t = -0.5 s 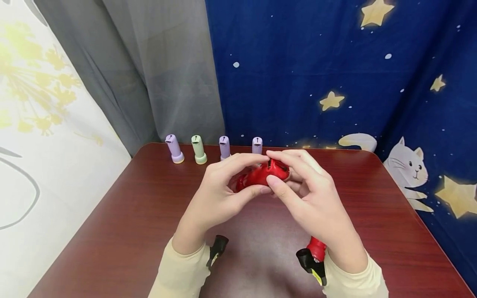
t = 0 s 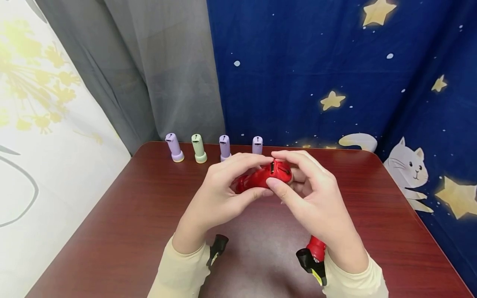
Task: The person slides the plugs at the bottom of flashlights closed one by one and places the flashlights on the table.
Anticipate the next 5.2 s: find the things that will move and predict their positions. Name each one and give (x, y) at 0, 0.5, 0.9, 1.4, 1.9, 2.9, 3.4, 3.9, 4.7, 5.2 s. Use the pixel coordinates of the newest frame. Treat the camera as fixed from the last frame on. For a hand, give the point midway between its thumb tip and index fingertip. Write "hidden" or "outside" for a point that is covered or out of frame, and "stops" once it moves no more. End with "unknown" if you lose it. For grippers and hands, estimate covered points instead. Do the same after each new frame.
red flashlight: (263, 176) (260, 178) (256, 179) (258, 180) (260, 180) (289, 168) (315, 141) (294, 147) (287, 152) (287, 153)
left hand: (267, 178) (266, 178) (263, 177) (261, 177) (262, 177) (262, 178) (247, 192) (246, 204) (248, 209) (252, 212)
right hand: (264, 170) (264, 172) (261, 172) (259, 174) (260, 173) (290, 151) (308, 127) (287, 137) (280, 144) (279, 144)

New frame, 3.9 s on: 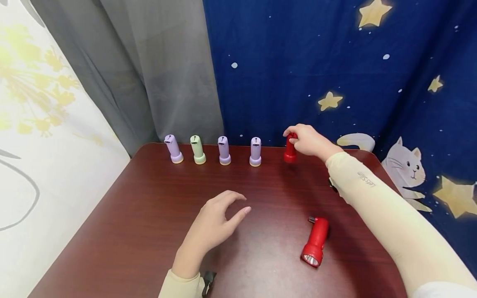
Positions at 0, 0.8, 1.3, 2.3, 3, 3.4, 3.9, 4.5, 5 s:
red flashlight: (316, 241) (316, 241) (316, 241) (316, 241) (316, 241) (316, 241) (306, 242) (276, 202) (272, 184)
left hand: (244, 205) (246, 210) (250, 213) (251, 214) (250, 214) (250, 214) (250, 215) (275, 197) (269, 179)
right hand: (285, 138) (279, 145) (278, 145) (281, 158) (308, 220) (309, 223) (298, 224) (278, 191) (274, 173)

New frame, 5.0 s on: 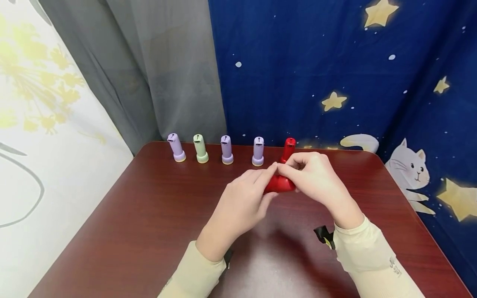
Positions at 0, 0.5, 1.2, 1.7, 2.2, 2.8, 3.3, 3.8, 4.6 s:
red flashlight: (277, 183) (264, 166) (261, 171) (262, 176) (260, 177) (259, 176) (254, 173) (256, 171) (256, 169)
left hand: (272, 179) (260, 167) (261, 174) (256, 174) (257, 173) (256, 172) stops
right hand: (277, 172) (264, 159) (265, 165) (263, 171) (265, 171) (264, 172) (263, 177) (264, 179) (261, 183)

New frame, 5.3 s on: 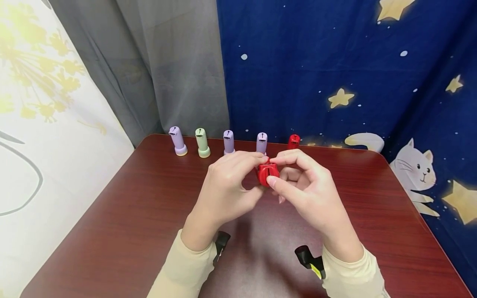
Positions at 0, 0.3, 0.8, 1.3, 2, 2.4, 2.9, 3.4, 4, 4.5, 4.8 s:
red flashlight: (267, 172) (267, 175) (266, 174) (267, 177) (264, 183) (264, 180) (264, 178) (266, 178) (267, 177) (274, 177) (292, 168)
left hand: (261, 170) (262, 173) (263, 175) (268, 178) (266, 175) (267, 169) (265, 169) (269, 170) stops
right hand: (267, 174) (267, 175) (268, 173) (269, 169) (264, 168) (265, 166) (265, 165) (268, 164) (266, 166) (276, 162) (295, 151)

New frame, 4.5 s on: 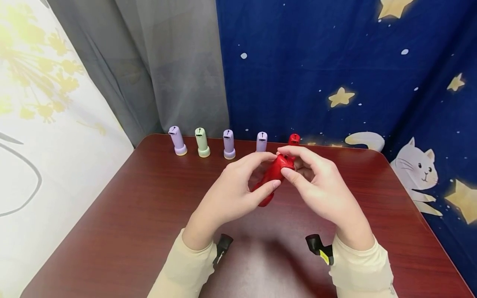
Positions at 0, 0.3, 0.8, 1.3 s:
red flashlight: (274, 177) (292, 169) (326, 155) (331, 156)
right hand: (276, 162) (295, 151) (330, 138) (329, 141)

